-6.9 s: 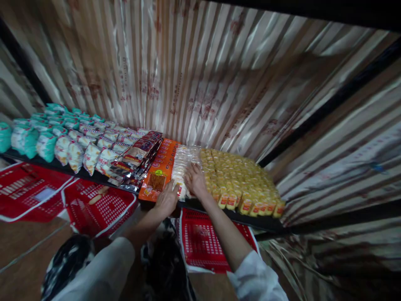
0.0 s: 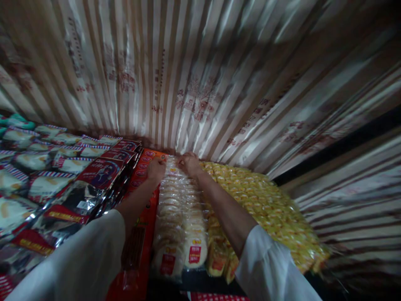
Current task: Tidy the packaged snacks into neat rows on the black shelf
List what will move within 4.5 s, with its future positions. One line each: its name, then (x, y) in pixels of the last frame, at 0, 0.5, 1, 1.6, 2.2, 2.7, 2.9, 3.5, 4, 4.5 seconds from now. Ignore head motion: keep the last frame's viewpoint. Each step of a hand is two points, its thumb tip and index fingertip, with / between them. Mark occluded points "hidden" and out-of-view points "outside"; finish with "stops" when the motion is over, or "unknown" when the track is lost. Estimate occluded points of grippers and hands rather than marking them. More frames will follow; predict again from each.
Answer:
right hand: (178, 165)/(178, 164) (176, 174)/(175, 173) (180, 172)/(177, 170) (180, 180)/(178, 179) (179, 178)/(178, 178) (180, 178)/(178, 177) (178, 187)/(176, 187) (176, 194)/(177, 192) (182, 204)/(180, 202) (179, 278)/(179, 250)

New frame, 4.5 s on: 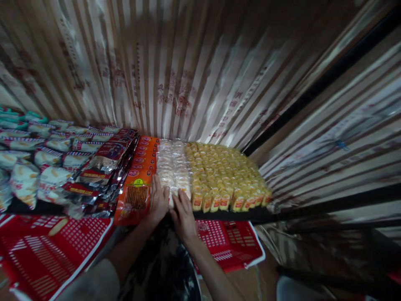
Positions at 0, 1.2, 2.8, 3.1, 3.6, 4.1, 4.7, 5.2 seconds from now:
right hand: (173, 210)/(173, 195) (167, 199)/(166, 186) (167, 199)/(167, 186) (169, 200)/(167, 187) (226, 218)/(225, 204) (238, 221)/(227, 210) (208, 171)/(209, 163) (202, 165)/(204, 158)

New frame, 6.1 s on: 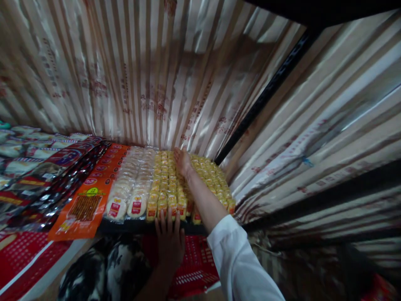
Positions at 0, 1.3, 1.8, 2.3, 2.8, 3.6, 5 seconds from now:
left hand: (182, 228)/(179, 213) (202, 239)/(203, 220) (201, 236)/(203, 220) (201, 236)/(203, 220) (201, 236)/(203, 220) (201, 237)/(203, 221) (193, 244)/(200, 231)

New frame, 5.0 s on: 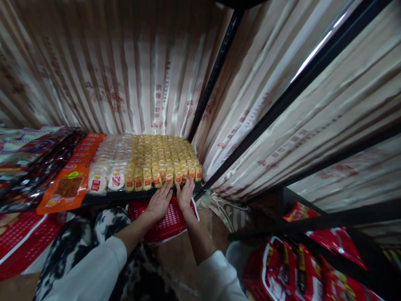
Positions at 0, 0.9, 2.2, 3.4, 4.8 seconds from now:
left hand: (166, 200)/(173, 191) (172, 197)/(179, 189) (166, 200)/(172, 189) (157, 195)/(165, 180) (149, 200)/(152, 185)
right hand: (178, 182)/(182, 178) (189, 185)/(190, 177) (179, 190)/(178, 178) (178, 191)/(176, 180) (166, 193)/(162, 182)

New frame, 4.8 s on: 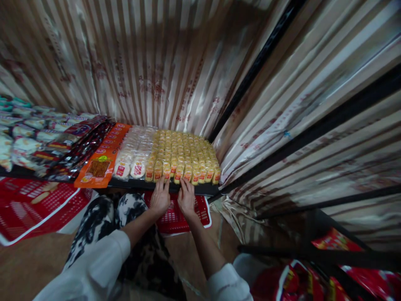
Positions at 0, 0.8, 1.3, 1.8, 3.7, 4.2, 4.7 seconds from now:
orange snack packet: (103, 156) (103, 156) (103, 156) (103, 156) (106, 154) (98, 154) (91, 154)
left hand: (165, 194)/(169, 180) (172, 197)/(182, 184) (169, 209)/(174, 203) unknown
right hand: (183, 191)/(180, 179) (191, 185)/(201, 176) (186, 196)/(194, 185) (150, 208)/(152, 198) unknown

